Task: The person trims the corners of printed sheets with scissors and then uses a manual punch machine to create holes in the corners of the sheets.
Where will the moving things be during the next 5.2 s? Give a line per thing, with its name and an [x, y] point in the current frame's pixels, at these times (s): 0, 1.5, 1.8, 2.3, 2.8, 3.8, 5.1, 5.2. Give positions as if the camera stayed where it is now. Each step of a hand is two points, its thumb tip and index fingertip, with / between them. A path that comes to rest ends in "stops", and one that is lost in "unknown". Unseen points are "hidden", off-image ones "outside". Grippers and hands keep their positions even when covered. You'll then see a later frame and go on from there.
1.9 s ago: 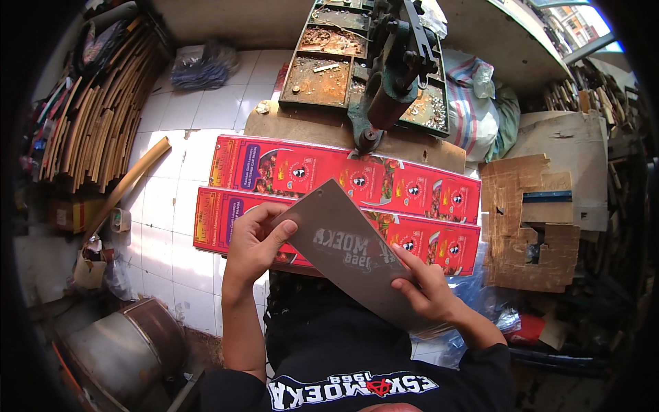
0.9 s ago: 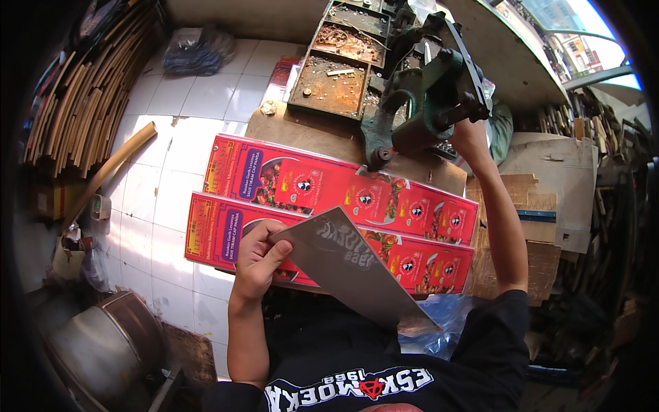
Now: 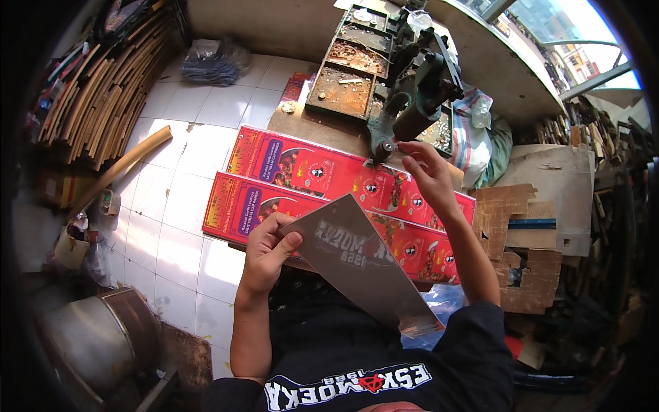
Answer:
grey-backed printed sheet: [358, 263] [413, 225] [414, 225] [412, 227] [414, 228] [414, 230] stops
left hand: [297, 234]/[300, 229] [383, 164]/[374, 145] stops
right hand: [405, 160]/[401, 150] [433, 250]/[443, 221] stops

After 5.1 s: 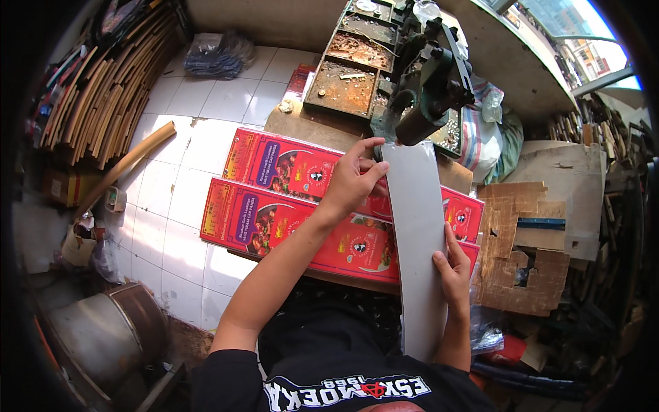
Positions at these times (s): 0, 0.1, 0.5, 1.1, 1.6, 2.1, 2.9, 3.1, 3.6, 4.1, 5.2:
grey-backed printed sheet: [421, 239] [422, 239] [421, 242] [423, 239] [419, 232] [417, 228] [418, 230] [418, 231] [422, 239] [426, 237] [438, 268]
left hand: [387, 166]/[383, 143] [388, 166]/[384, 144] [386, 166]/[383, 142] [389, 166]/[383, 142] [386, 169]/[381, 143] [387, 169]/[381, 144] [387, 169]/[381, 143] [388, 170]/[382, 144] [392, 171]/[398, 169] [390, 168]/[394, 170] [385, 145]/[384, 139]
right hand: [437, 253]/[447, 224] [438, 253]/[448, 223] [439, 253]/[449, 224] [439, 254]/[452, 225] [437, 259]/[448, 232] [438, 259]/[448, 233] [437, 257]/[447, 231] [438, 260]/[449, 234] [442, 275]/[454, 248] [442, 275]/[454, 248] [447, 302]/[457, 273]

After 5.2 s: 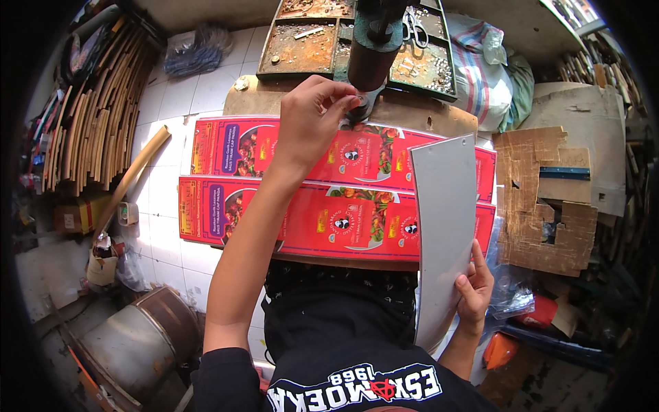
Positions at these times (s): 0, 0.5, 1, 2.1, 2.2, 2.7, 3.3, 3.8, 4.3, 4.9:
grey-backed printed sheet: [447, 237] [438, 239] [421, 222] [411, 191] [411, 191] [401, 181] [411, 195] stops
left hand: [353, 100]/[351, 92] [358, 103]/[356, 96] [338, 106]/[345, 101] [351, 120]/[352, 99] stops
right hand: [459, 278]/[470, 240] [455, 278]/[466, 241] [447, 255]/[461, 220] [443, 228]/[456, 197] [443, 228]/[456, 197] unknown

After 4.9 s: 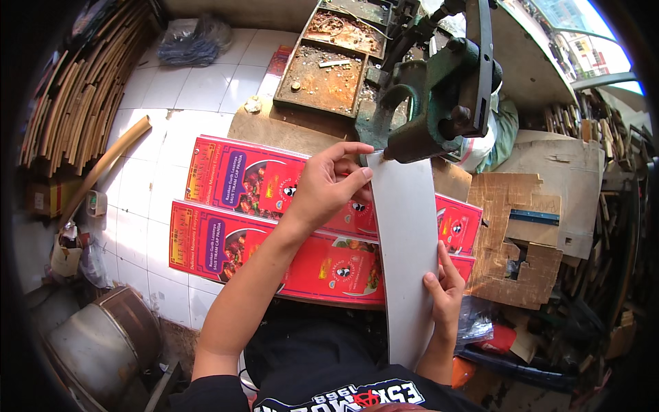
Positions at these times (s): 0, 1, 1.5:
grey-backed printed sheet: [409, 250] [409, 253] [423, 281]
left hand: [369, 171]/[372, 153] [368, 172]/[370, 150] [390, 196]/[397, 186]
right hand: [426, 275]/[439, 245] [427, 275]/[439, 243] [435, 305]/[456, 274]

